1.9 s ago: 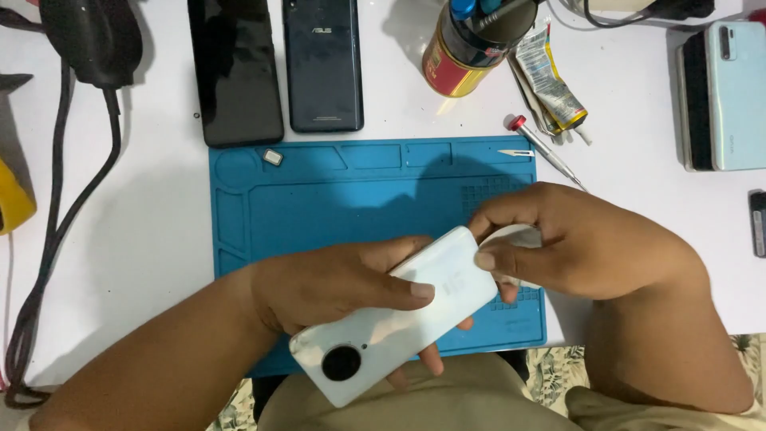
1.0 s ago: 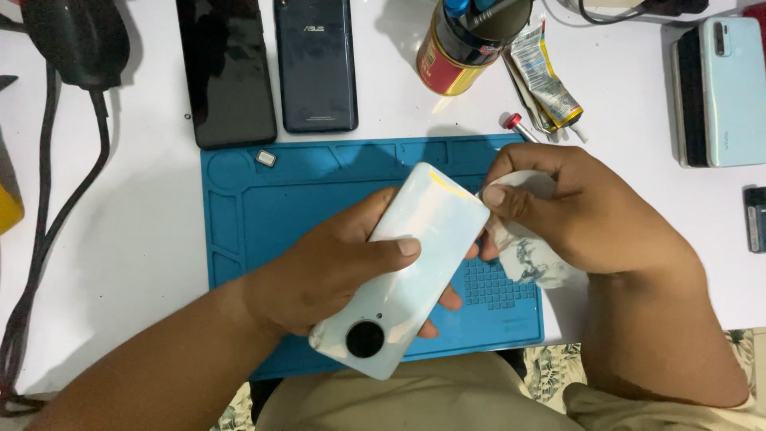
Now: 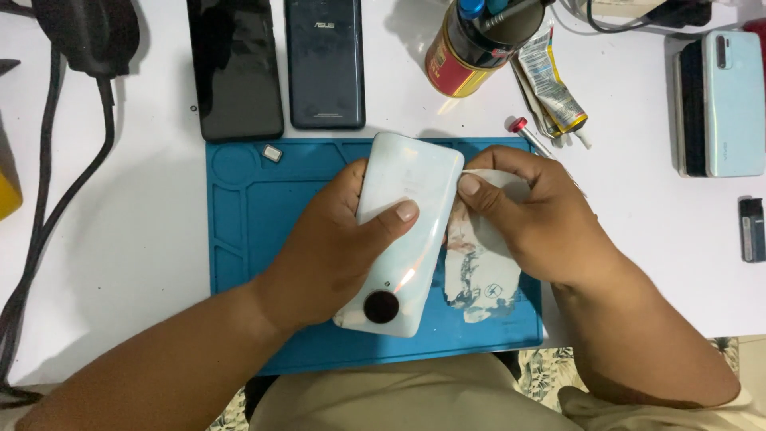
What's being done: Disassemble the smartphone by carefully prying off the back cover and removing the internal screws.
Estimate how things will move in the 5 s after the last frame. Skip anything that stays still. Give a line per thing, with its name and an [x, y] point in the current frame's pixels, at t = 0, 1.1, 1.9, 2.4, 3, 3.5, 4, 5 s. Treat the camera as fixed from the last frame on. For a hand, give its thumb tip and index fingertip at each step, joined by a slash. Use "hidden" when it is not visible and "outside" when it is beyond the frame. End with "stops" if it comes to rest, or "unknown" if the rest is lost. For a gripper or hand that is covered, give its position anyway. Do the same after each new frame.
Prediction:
worn white plastic pry card: [485, 245] [480, 256] [484, 256] [504, 230] [480, 254] [483, 249] [505, 224] [475, 244]
left hand: [412, 204]/[409, 178] [404, 198]/[403, 173] [405, 195]/[402, 164] [420, 218]/[411, 188] [404, 197]/[397, 162] [407, 198]/[394, 157] [419, 218]/[410, 187] [394, 195]/[390, 168]
right hand: [457, 178]/[461, 207] [445, 198]/[450, 223] [447, 199]/[448, 220] [475, 162]/[476, 182] [448, 202]/[445, 219] [450, 202]/[444, 214] [478, 170]/[472, 187] [447, 208]/[442, 224]

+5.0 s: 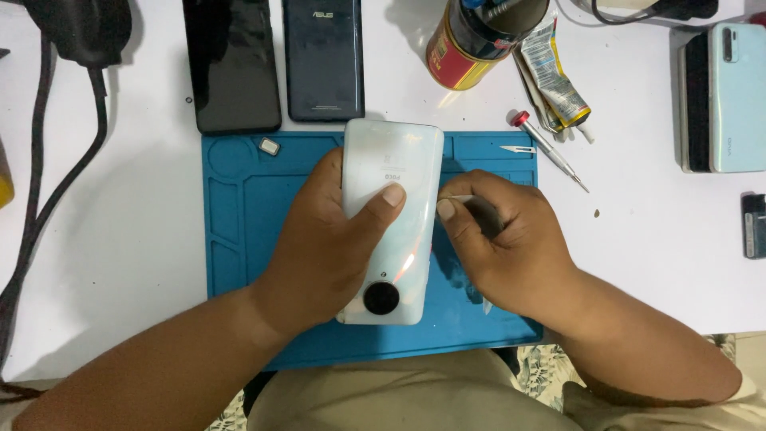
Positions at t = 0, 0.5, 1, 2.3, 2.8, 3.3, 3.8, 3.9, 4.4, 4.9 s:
white POCO smartphone: [389, 221] [385, 218] [373, 198] [386, 213] [372, 201] [369, 200] [380, 211] [391, 221] [384, 220] [373, 205]
phone back cover: [389, 221] [385, 218] [373, 198] [386, 213] [372, 201] [369, 200] [380, 211] [391, 221] [384, 220] [373, 205]
worn white plastic pry card: [476, 239] [473, 240] [464, 244] [475, 244] [461, 247] [457, 249] [468, 239] [476, 235] [472, 240] [463, 246]
left hand: [394, 189]/[390, 162] [388, 184]/[381, 165] [375, 165]/[367, 141] [391, 180]/[387, 150] [373, 167]/[367, 146] [370, 165]/[365, 143] [384, 178]/[371, 152] [398, 190]/[387, 164] [391, 186]/[381, 165] [375, 172]/[368, 149]
right hand: [448, 203]/[443, 219] [444, 208]/[437, 221] [434, 220]/[426, 236] [443, 211]/[439, 230] [430, 224]/[427, 240] [427, 229]/[419, 242] [439, 209]/[433, 227] [448, 197]/[445, 218] [442, 207]/[439, 226] [434, 221]/[427, 237]

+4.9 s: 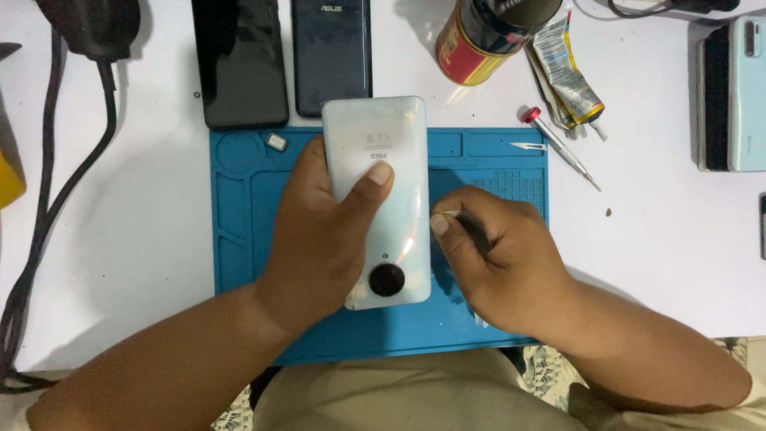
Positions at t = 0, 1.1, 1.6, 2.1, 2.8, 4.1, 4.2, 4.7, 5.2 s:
white POCO smartphone: [381, 202] [362, 188] [361, 188] [361, 186] [364, 186] [359, 184] [359, 184] [332, 142] [353, 159]
phone back cover: [381, 202] [362, 188] [361, 188] [361, 186] [364, 186] [359, 184] [359, 184] [332, 142] [353, 159]
worn white plastic pry card: [472, 244] [457, 246] [452, 248] [450, 247] [463, 242] [445, 248] [445, 248] [434, 280] [469, 258]
left hand: [384, 169]/[377, 146] [359, 152]/[353, 126] [359, 151]/[354, 129] [358, 149]/[354, 129] [363, 150]/[353, 123] [353, 140]/[352, 123] [354, 142]/[353, 122] [316, 105]/[309, 85] [342, 125]/[338, 91]
right hand: [442, 219]/[435, 235] [431, 230]/[424, 246] [428, 236]/[420, 249] [426, 237]/[418, 248] [431, 215]/[430, 239] [425, 237]/[417, 248] [425, 237]/[419, 250] [413, 273]/[415, 291] [440, 225]/[439, 244]

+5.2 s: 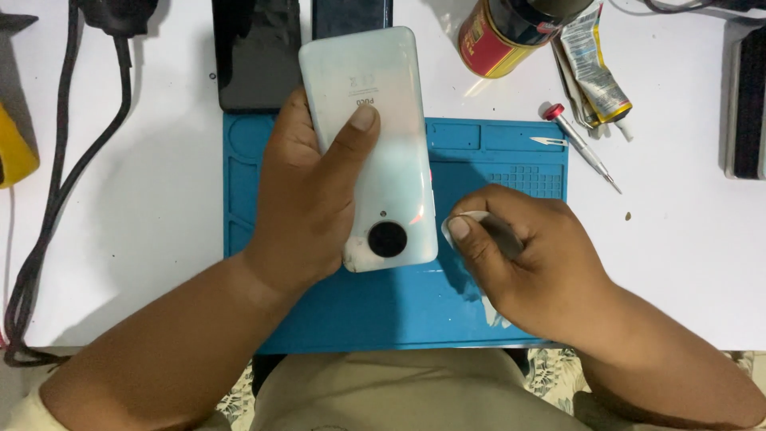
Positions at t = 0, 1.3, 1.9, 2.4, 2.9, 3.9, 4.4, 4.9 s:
white POCO smartphone: [372, 148] [379, 158] [398, 179] [434, 227] [418, 239] [417, 285] [415, 289] [424, 298]
phone back cover: [372, 148] [379, 158] [398, 179] [434, 227] [418, 239] [417, 285] [415, 289] [424, 298]
worn white plastic pry card: [486, 256] [482, 253] [484, 256] [537, 217] [530, 219] [538, 258] [533, 265] [529, 269]
left hand: [365, 111]/[360, 77] [373, 123]/[367, 89] [399, 146]/[396, 115] [447, 195]/[446, 174] [392, 154]/[468, 140] [436, 193]/[481, 283] [435, 195]/[476, 304] [447, 202]/[481, 307]
right hand: [457, 220]/[455, 240] [453, 229]/[450, 242] [461, 212]/[455, 224] [520, 154]/[513, 178] [516, 166]/[504, 188] [483, 191]/[489, 201] [479, 191]/[484, 203] [467, 197]/[473, 207]

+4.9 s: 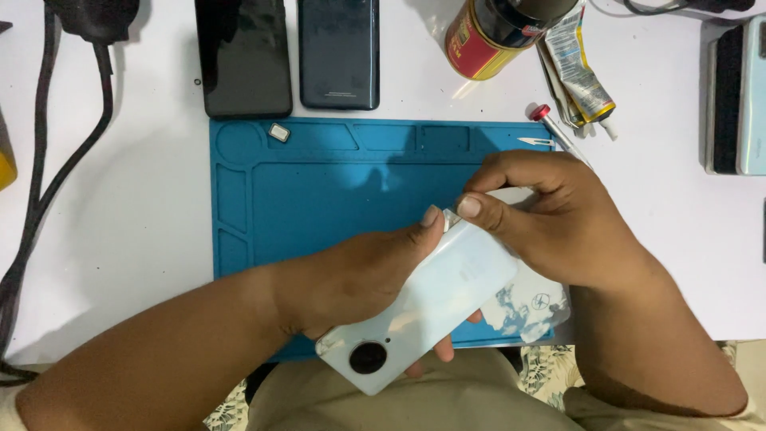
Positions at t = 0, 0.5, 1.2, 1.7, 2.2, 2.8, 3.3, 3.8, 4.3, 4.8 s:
white POCO smartphone: [419, 302] [423, 242] [420, 235] [419, 232] [418, 232] [406, 222] [391, 204] [405, 288] [461, 153] [434, 169]
phone back cover: [419, 302] [423, 242] [420, 235] [419, 232] [418, 232] [406, 222] [391, 204] [405, 288] [461, 151] [433, 166]
worn white plastic pry card: [522, 269] [475, 165] [486, 209] [481, 216] [479, 217] [487, 152] [461, 105] stops
left hand: [440, 205]/[475, 308] [354, 136]/[460, 169] [338, 130]/[468, 167] [334, 129]/[464, 163] [342, 127]/[463, 165] [367, 129]/[463, 159] [340, 115]/[447, 134] [430, 195]/[465, 258] [359, 172]/[399, 83] [421, 249]/[380, 77]
right hand: [459, 200]/[465, 209] [494, 151]/[483, 123] [493, 170]/[454, 143] [480, 186]/[448, 138] [482, 191]/[454, 136] [518, 154]/[508, 90] [536, 117]/[548, 63] [472, 281]/[438, 190] [509, 238]/[517, 113] [493, 259]/[500, 133]

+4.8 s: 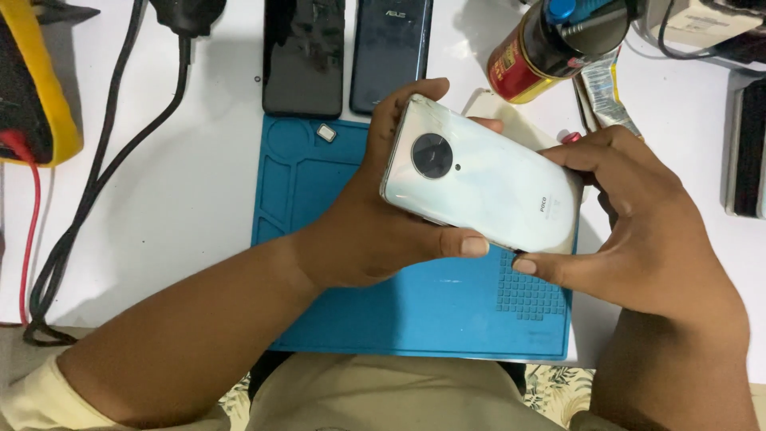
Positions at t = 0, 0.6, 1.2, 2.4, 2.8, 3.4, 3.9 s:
white POCO smartphone: [481, 180] [484, 181] [489, 185] [478, 206] [474, 212] [468, 229] [465, 237]
phone back cover: [481, 177] [484, 179] [493, 181] [532, 153] [549, 140] [553, 175] [553, 199]
left hand: [474, 249]/[448, 91] [477, 250]/[450, 100] [478, 252]/[456, 105] [466, 242]/[459, 114] [460, 241]/[468, 111] [452, 241]/[473, 154] [455, 243]/[480, 178]
right hand: [523, 272]/[542, 154] [522, 274]/[545, 159] [531, 270]/[557, 159] [619, 204]/[594, 237] [624, 192]/[632, 229] [584, 216]/[577, 230] [563, 230]/[547, 235]

